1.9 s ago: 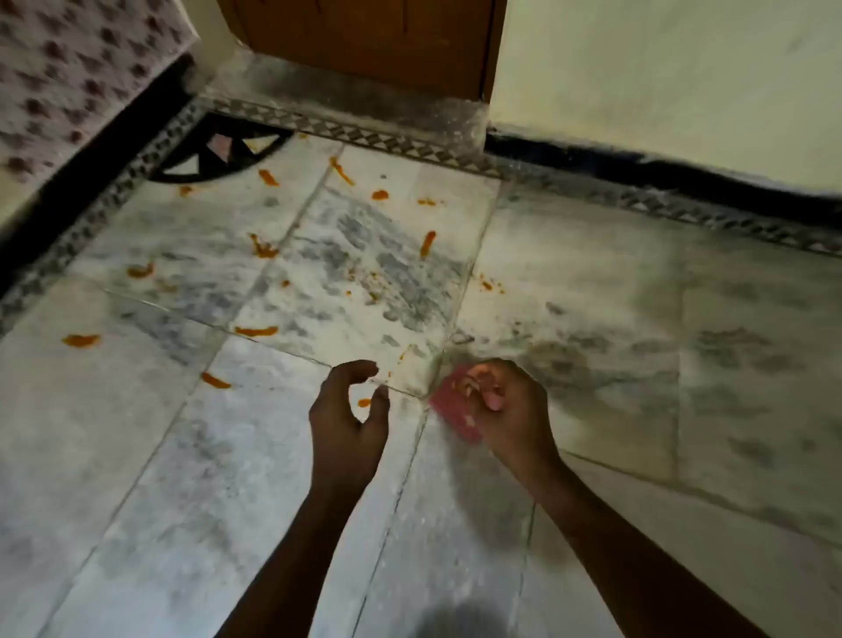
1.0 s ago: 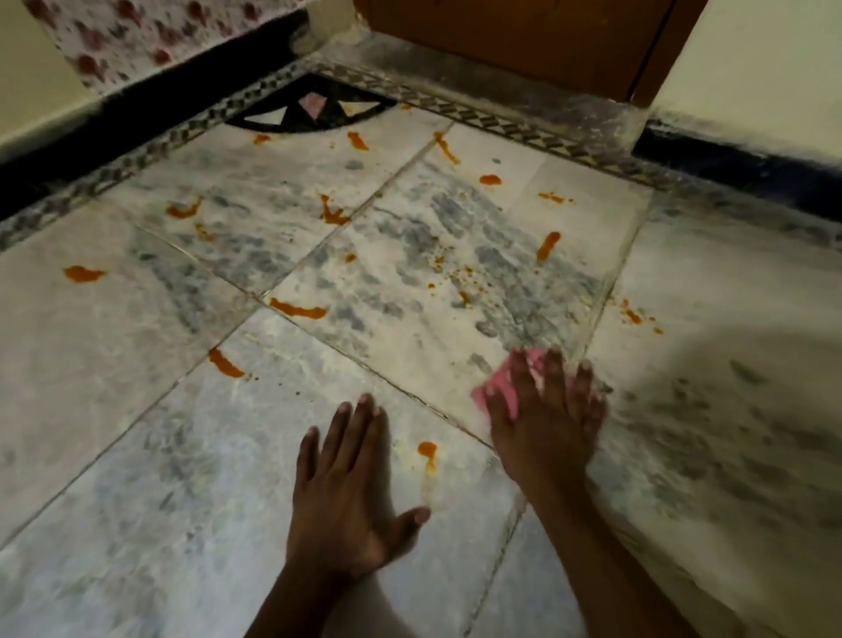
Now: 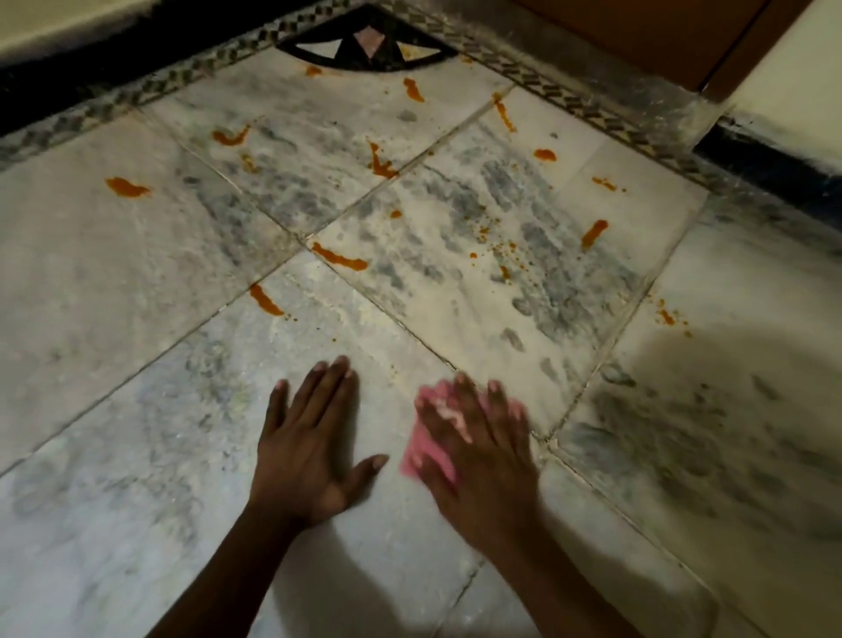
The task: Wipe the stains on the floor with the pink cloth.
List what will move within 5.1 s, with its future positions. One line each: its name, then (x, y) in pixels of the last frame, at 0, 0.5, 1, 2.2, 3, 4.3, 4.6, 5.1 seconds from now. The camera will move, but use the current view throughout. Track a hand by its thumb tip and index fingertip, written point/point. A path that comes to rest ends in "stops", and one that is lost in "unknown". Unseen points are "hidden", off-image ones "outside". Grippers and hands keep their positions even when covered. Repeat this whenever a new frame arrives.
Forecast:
pink cloth: (457, 430) (451, 435) (366, 331) (313, 289) (304, 299) (332, 263) (231, 287) (255, 305)
left hand: (382, 450)/(347, 371) (350, 429)/(331, 375) (232, 371)/(202, 332) (162, 300)/(142, 267) stops
right hand: (425, 462)/(434, 400) (422, 460)/(433, 398) (361, 313)/(344, 298) (276, 292)/(311, 256) (281, 311)/(302, 270) (305, 269)/(347, 236) (201, 317)/(208, 261) (222, 338)/(236, 280)

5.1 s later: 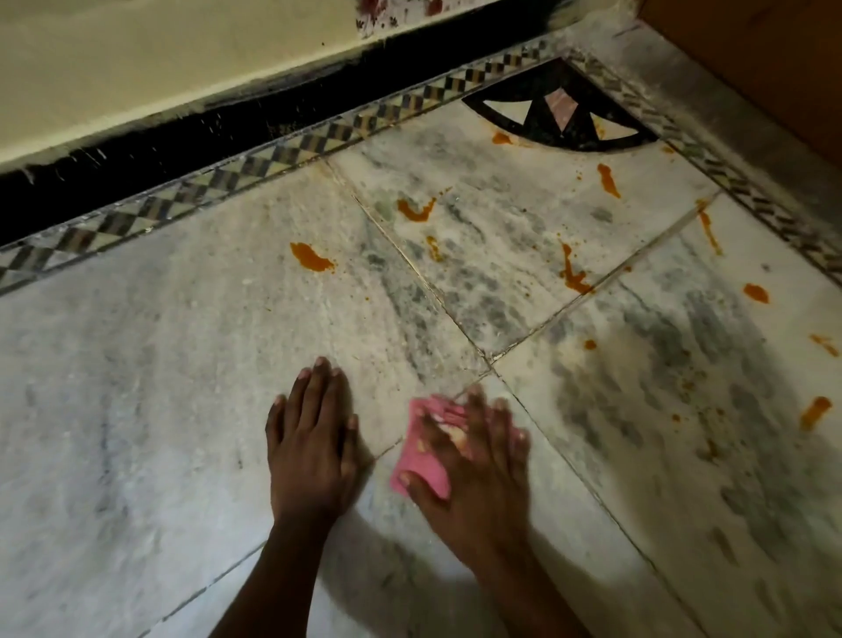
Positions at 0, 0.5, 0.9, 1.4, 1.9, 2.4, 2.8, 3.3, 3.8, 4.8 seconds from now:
pink cloth: (449, 446) (467, 417) (438, 347) (374, 286) (325, 238) (291, 223) (259, 193) (259, 209) (245, 210) (288, 260)
left hand: (346, 418)/(331, 371) (347, 417)/(333, 371) (337, 416)/(323, 373) (256, 313)/(231, 279) (257, 314)/(233, 279) (258, 320)/(228, 284) (257, 318)/(228, 284) (254, 315)/(210, 286) (257, 318)/(212, 289) (267, 322)/(213, 288)
right hand: (408, 477)/(429, 410) (434, 440)/(452, 383) (409, 370)/(425, 322) (340, 296)/(369, 258) (294, 254)/(311, 219) (270, 243)/(262, 208) (229, 207)/(230, 170) (232, 228)/(226, 198) (214, 230)/(208, 191) (263, 294)/(258, 244)

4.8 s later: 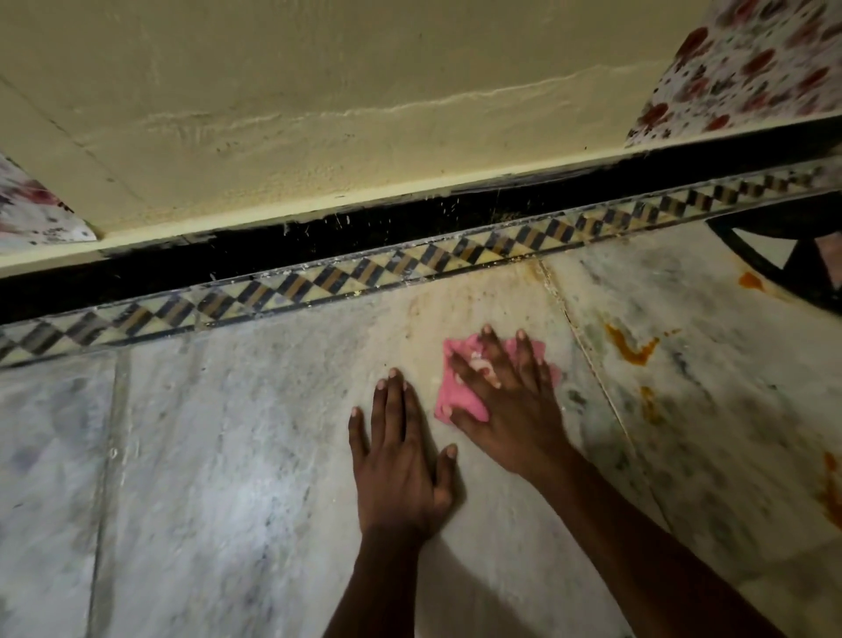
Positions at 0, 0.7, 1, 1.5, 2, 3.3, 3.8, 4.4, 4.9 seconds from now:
pink cloth: (488, 379) (489, 361) (444, 310) (475, 288) (487, 319) (634, 238) (581, 240) (665, 255) (573, 293)
left hand: (452, 445)/(406, 385) (448, 446)/(390, 391) (444, 445)/(387, 393) (448, 445)/(391, 389) (448, 453)/(417, 392) (499, 321)/(480, 286) (496, 314)/(460, 282) (492, 318)/(457, 282) (493, 320)/(458, 281)
right hand: (453, 409)/(460, 349) (457, 385)/(464, 333) (411, 331)/(421, 286) (447, 307)/(452, 275) (468, 336)/(460, 305) (609, 250)/(632, 225) (563, 251)/(563, 226) (646, 262)/(657, 250) (567, 307)/(557, 278)

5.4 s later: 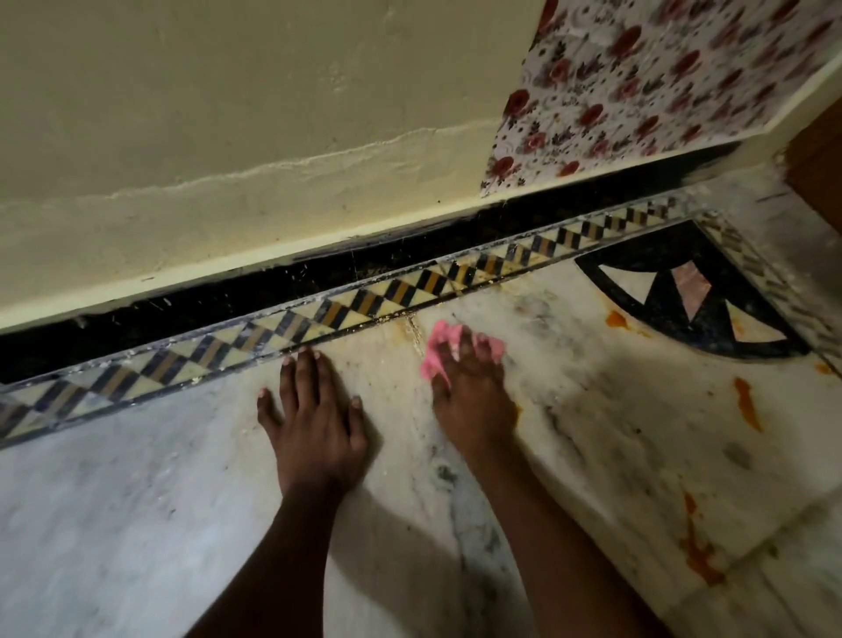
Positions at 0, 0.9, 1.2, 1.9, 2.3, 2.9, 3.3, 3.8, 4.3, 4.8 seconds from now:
pink cloth: (460, 353) (482, 393) (574, 395) (544, 531) (586, 544) (707, 571) (644, 559) outside outside outside
left hand: (355, 398)/(314, 355) (359, 402)/(323, 359) (364, 409)/(332, 367) (421, 485)/(414, 423) (512, 578)/(496, 505) (551, 575)/(514, 503) (546, 568)/(516, 501) (549, 572)/(517, 504) (554, 577)/(517, 504) outside/(602, 602)
right hand: (441, 374)/(445, 338) (454, 413)/(462, 368) (545, 398)/(567, 369) (515, 559)/(521, 504) (556, 567)/(564, 514) (679, 587)/(694, 539) (614, 586)/(619, 532) outside outside outside

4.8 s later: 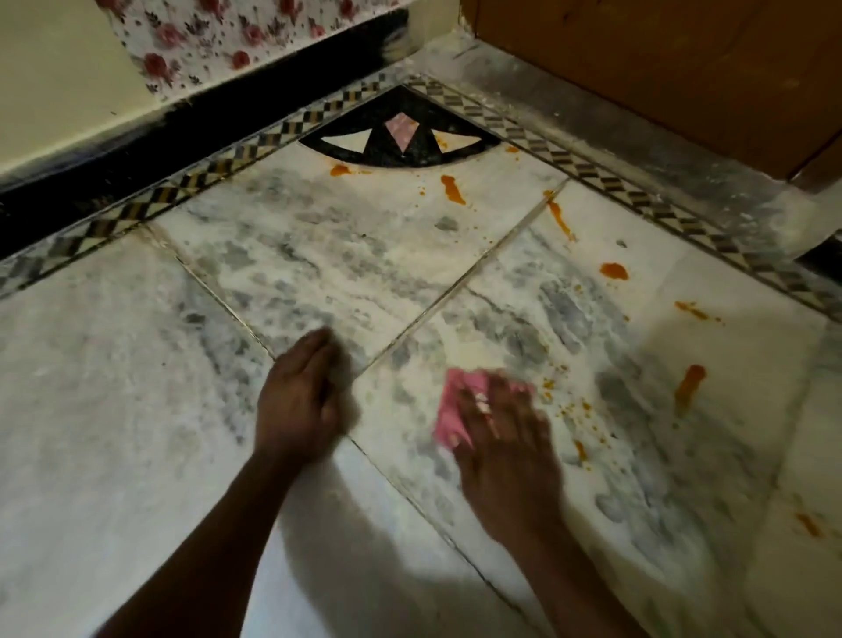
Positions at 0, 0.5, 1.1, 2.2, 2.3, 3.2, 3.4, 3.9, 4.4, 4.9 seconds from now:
pink cloth: (479, 406) (551, 395) (564, 390) (771, 605) (824, 561) (799, 521) (741, 465) (774, 511) (753, 504) (812, 521)
left hand: (331, 388)/(332, 344) (418, 444)/(398, 396) (419, 458)/(401, 407) (561, 519)/(530, 455) (559, 517)/(529, 454) (563, 522)/(530, 455) (561, 523)/(527, 454) (561, 523)/(531, 455) (562, 524)/(533, 456) (569, 505)/(531, 451)
right hand: (459, 437)/(464, 383) (529, 417)/(535, 374) (527, 407)/(538, 370) (729, 635)/(747, 574) (784, 580)/(817, 539) (769, 543)/(773, 493) (700, 486)/(700, 441) outside (752, 526)/(747, 496) (785, 514)/(757, 459)

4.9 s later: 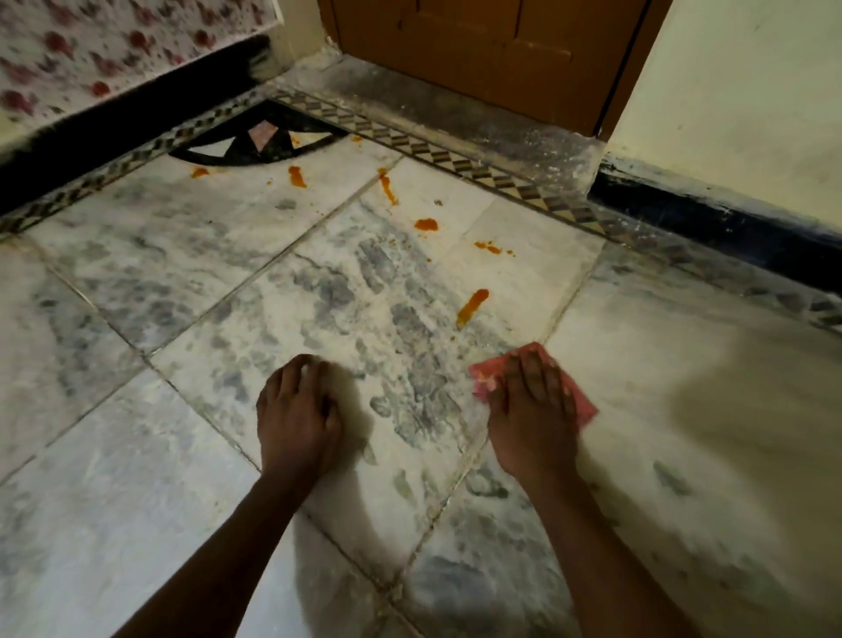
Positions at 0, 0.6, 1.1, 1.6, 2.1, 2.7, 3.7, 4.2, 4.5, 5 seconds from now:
pink cloth: (530, 388) (509, 304) (483, 279) (481, 286) (469, 302) (445, 337) (479, 267) (455, 244) (383, 252) (396, 268)
left hand: (333, 403)/(321, 371) (357, 326)/(339, 302) (355, 327)/(339, 298) (355, 327)/(339, 298) (352, 326)/(336, 298) (352, 327)/(340, 302) (319, 264)/(302, 251) (320, 269)/(303, 252) stops
right hand: (499, 383)/(511, 353) (473, 298)/(511, 280) (443, 279)/(468, 257) (447, 282)/(473, 255) (439, 307)/(461, 279) (417, 363)/(425, 329) (449, 273)/(470, 252) (425, 247)/(443, 219) (362, 273)/(366, 246) (378, 294)/(376, 262)

